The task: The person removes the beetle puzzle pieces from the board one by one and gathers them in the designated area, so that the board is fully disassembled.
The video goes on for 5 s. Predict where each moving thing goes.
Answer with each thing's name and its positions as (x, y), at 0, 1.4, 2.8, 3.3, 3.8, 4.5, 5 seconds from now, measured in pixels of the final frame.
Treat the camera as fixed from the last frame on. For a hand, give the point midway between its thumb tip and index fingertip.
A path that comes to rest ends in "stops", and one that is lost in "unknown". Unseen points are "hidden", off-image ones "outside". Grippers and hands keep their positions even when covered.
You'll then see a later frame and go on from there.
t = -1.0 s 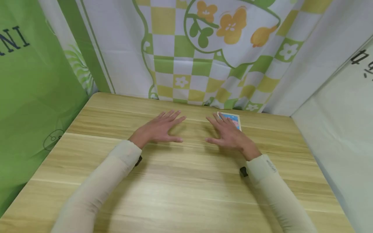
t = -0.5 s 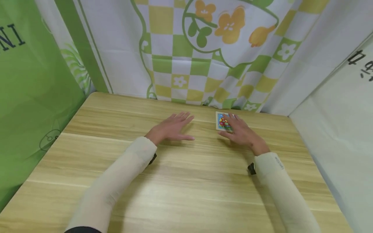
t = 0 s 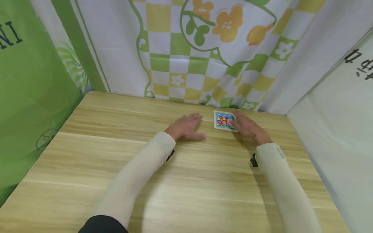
square wooden puzzle board: (226, 121) (222, 123) (191, 137) stops
blue sky corner puzzle piece: (232, 116) (228, 119) (199, 131) (196, 131) stops
blue edge puzzle piece with red bit: (225, 115) (222, 117) (191, 130) stops
blue corner puzzle piece with yellow-red tab: (219, 115) (215, 117) (184, 130) (180, 131) stops
pink puzzle piece: hidden (228, 124) (198, 138) (194, 138) stops
left hand: (206, 126) (214, 132) (182, 148) (177, 149) (180, 145) (194, 146) (193, 144)
right hand: (234, 115) (234, 122) (205, 135) (202, 136) (202, 134) (199, 133) (199, 134)

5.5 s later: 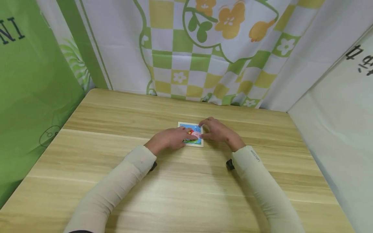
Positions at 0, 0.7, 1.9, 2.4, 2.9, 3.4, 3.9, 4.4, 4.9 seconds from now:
blue sky corner puzzle piece: (198, 128) (198, 129) (198, 129) (201, 128) (221, 128) (233, 128) (243, 126) (248, 126) (248, 126)
right hand: (202, 132) (202, 132) (202, 128) (207, 125) (225, 124) (238, 124) (247, 123) (252, 122) (252, 123)

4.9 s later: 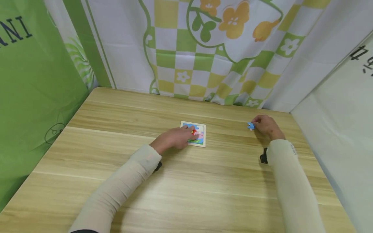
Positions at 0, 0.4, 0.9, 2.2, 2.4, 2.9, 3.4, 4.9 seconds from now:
right hand: (255, 123) (253, 123) (237, 121) (203, 127) (202, 127) (202, 127) (201, 126) (199, 123)

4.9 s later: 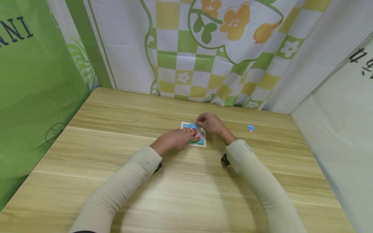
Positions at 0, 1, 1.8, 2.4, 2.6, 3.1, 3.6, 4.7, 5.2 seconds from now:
blue edge puzzle piece with red bit: (194, 126) (217, 123) (233, 124) stops
right hand: (199, 123) (222, 119) (239, 121) (238, 122) (238, 122) (239, 122) (235, 122) (196, 127) (195, 128)

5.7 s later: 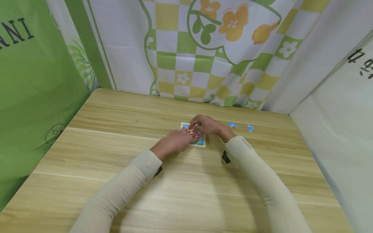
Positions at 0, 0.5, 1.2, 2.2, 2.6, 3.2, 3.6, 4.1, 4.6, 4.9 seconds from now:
blue corner puzzle piece with yellow-red tab: (186, 126) (186, 126) (188, 127) (202, 123) (212, 122) (215, 122) stops
right hand: (194, 129) (194, 127) (193, 124) (208, 120) (218, 119) (219, 119) (218, 119) (219, 118) (219, 118) (215, 118)

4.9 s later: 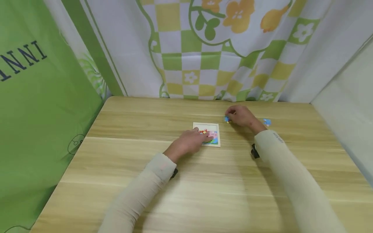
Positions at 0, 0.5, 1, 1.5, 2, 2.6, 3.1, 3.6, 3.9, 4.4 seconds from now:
right hand: (227, 116) (219, 123) (217, 134) stops

